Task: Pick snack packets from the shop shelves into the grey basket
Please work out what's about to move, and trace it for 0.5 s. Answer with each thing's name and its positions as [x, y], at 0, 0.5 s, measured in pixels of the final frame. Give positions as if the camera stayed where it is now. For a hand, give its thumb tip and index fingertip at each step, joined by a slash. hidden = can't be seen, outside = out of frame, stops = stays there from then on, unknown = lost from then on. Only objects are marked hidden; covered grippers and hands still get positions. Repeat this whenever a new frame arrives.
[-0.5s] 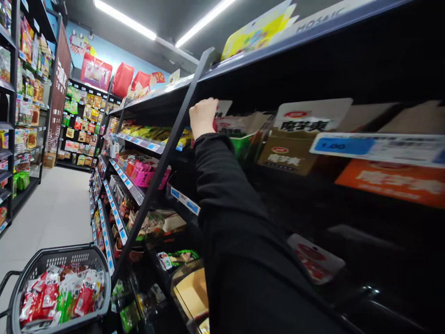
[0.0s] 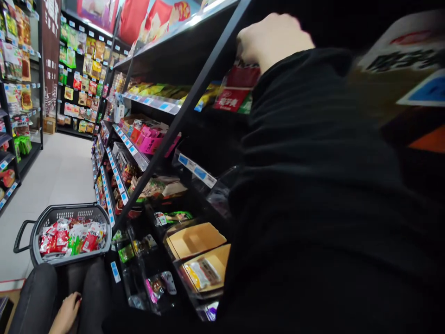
left hand: [80, 299]/[84, 299] [73, 293]/[76, 291]

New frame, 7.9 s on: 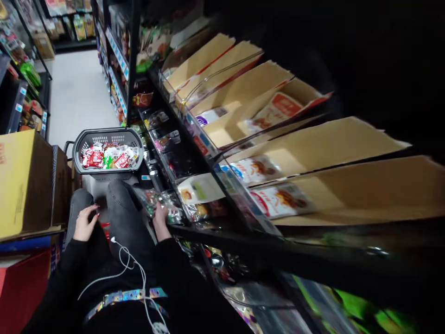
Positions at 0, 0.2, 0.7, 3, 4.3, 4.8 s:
silver and green snack packets: [149, 201] [126, 209] [121, 198] [141, 173] [96, 150] [96, 150]
left hand: [98, 213]/[98, 207] [95, 217]/[101, 215] [87, 270]/[98, 241] [100, 209]/[85, 197] [91, 216]/[72, 204] [91, 215]/[71, 203]
right hand: [157, 195]/[155, 203] [140, 214]/[144, 220] [136, 249]/[142, 249] [144, 164]/[144, 172] unknown

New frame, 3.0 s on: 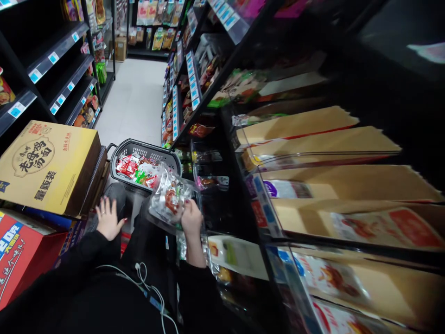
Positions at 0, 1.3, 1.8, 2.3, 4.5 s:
silver and green snack packets: [170, 198] [133, 155] stops
silver and green snack packets: hidden hidden hidden [180, 239] [168, 210]
left hand: [124, 218]/[114, 200] [113, 218]/[101, 200] [113, 217]/[101, 199] [113, 215]/[101, 197] [177, 253]/[185, 208]

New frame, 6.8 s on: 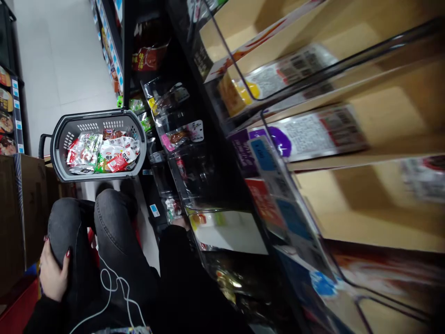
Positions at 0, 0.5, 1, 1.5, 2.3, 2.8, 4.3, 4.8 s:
silver and green snack packets: hidden [152, 215] [108, 242] [101, 238] [68, 230] [78, 224] [83, 150] [83, 150]
left hand: [67, 251]/[46, 238] [63, 248]/[44, 234] outside/[68, 273] outside/[39, 311] [15, 332]/[57, 303] outside/[46, 266] [67, 234]/[45, 225] [67, 235]/[44, 225]

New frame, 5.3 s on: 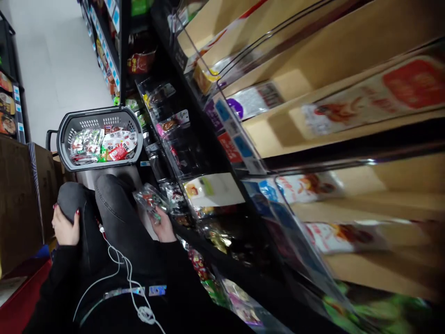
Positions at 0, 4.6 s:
silver and green snack packet: [151, 201] [87, 153]
left hand: [77, 212]/[57, 204] [81, 237]/[80, 231]
right hand: [154, 205]/[150, 209] [145, 218]/[145, 218]

